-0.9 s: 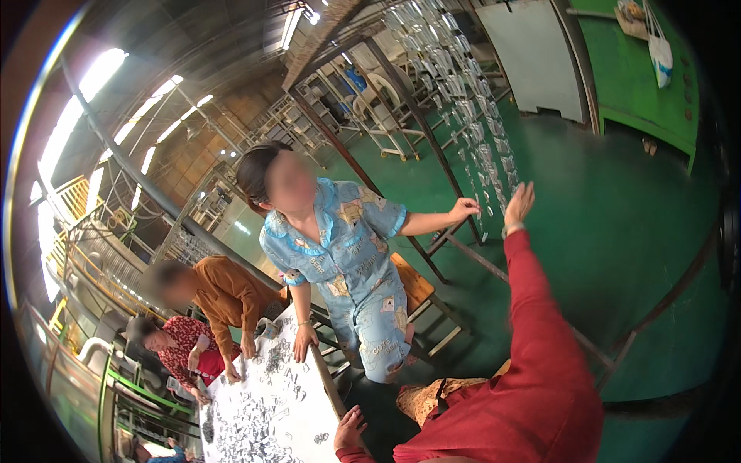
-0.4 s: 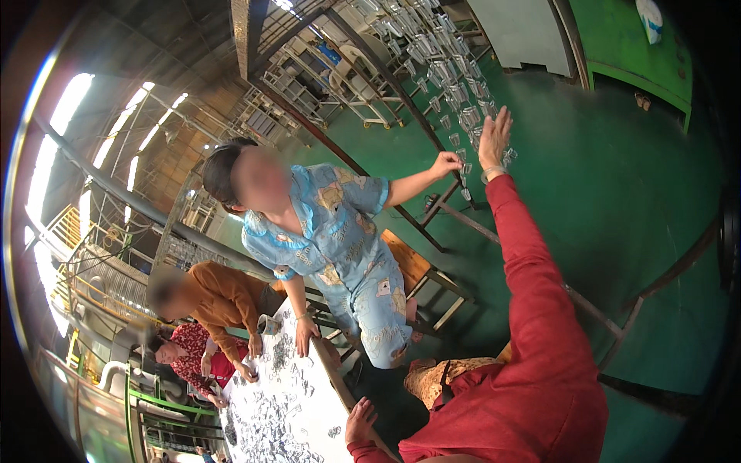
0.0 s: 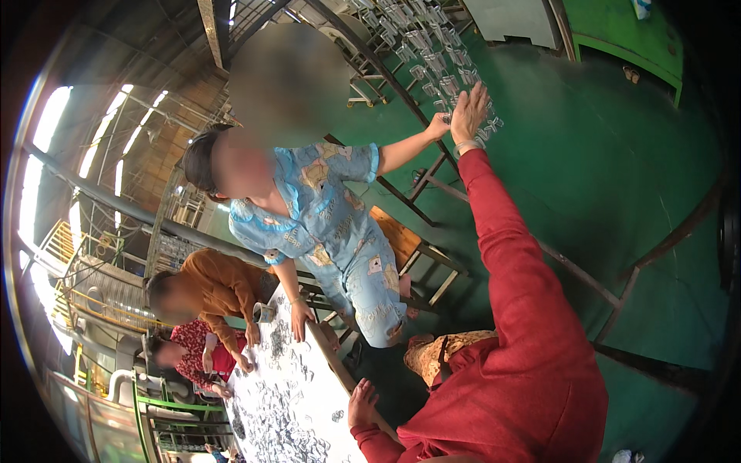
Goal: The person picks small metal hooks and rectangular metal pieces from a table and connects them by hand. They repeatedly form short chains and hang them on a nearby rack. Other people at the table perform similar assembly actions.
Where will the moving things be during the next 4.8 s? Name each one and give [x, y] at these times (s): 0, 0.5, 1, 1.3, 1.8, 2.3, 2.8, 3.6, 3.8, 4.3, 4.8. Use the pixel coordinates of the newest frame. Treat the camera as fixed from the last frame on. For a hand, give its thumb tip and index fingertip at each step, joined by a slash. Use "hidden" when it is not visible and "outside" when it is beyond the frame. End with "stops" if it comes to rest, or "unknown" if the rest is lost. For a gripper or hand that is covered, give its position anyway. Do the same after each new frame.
rectangular silver metal piece: hidden hidden hidden hidden hidden hidden hidden [353, 461] [342, 447] [332, 454] hidden
left hand: [357, 388]/[364, 381] [358, 389]/[364, 381] [391, 376]/[392, 370] [439, 378]/[433, 384] [363, 449]/[360, 452] [351, 449]/[352, 451] [356, 449]/[357, 448] outside [326, 462]/[330, 461] [334, 460]/[331, 459] outside
right hand: [462, 91]/[478, 82] [446, 162]/[458, 136] [307, 321]/[284, 318] [302, 401]/[293, 394] [329, 441]/[314, 440] [316, 428]/[307, 428] [340, 427]/[334, 427] [355, 460]/[352, 462] [348, 445]/[345, 445] [340, 450]/[335, 452] [343, 442]/[335, 444]

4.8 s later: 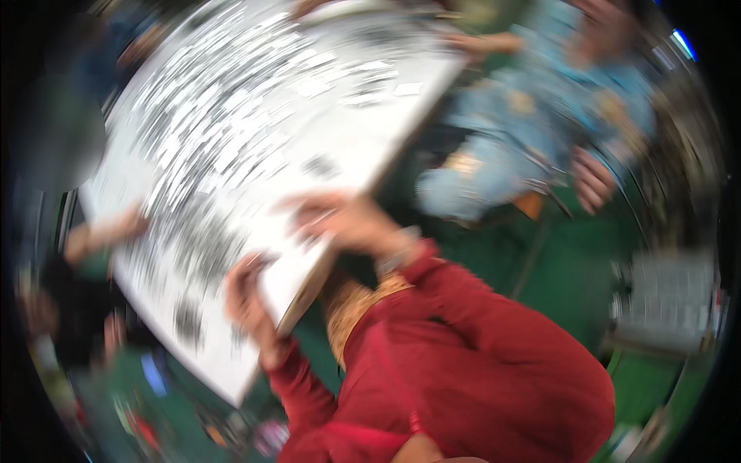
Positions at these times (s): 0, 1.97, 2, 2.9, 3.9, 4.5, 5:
rectangular silver metal piece: hidden [380, 209] [381, 210] [407, 221] [417, 197] [403, 205] hidden
small metal hook: hidden [374, 224] [374, 226] [402, 242] hidden hidden hidden
left hand: [253, 269]/[256, 257] [275, 243]/[272, 238] [261, 241]/[258, 238] [228, 194]/[228, 192] [410, 231]/[402, 223] [402, 235]/[392, 232] [398, 219]/[398, 221]
right hand: [307, 226]/[288, 207] [391, 209]/[383, 190] [392, 210]/[384, 191] [423, 216]/[417, 199] [416, 204]/[403, 193] [416, 202]/[408, 191] [412, 202]/[412, 187]

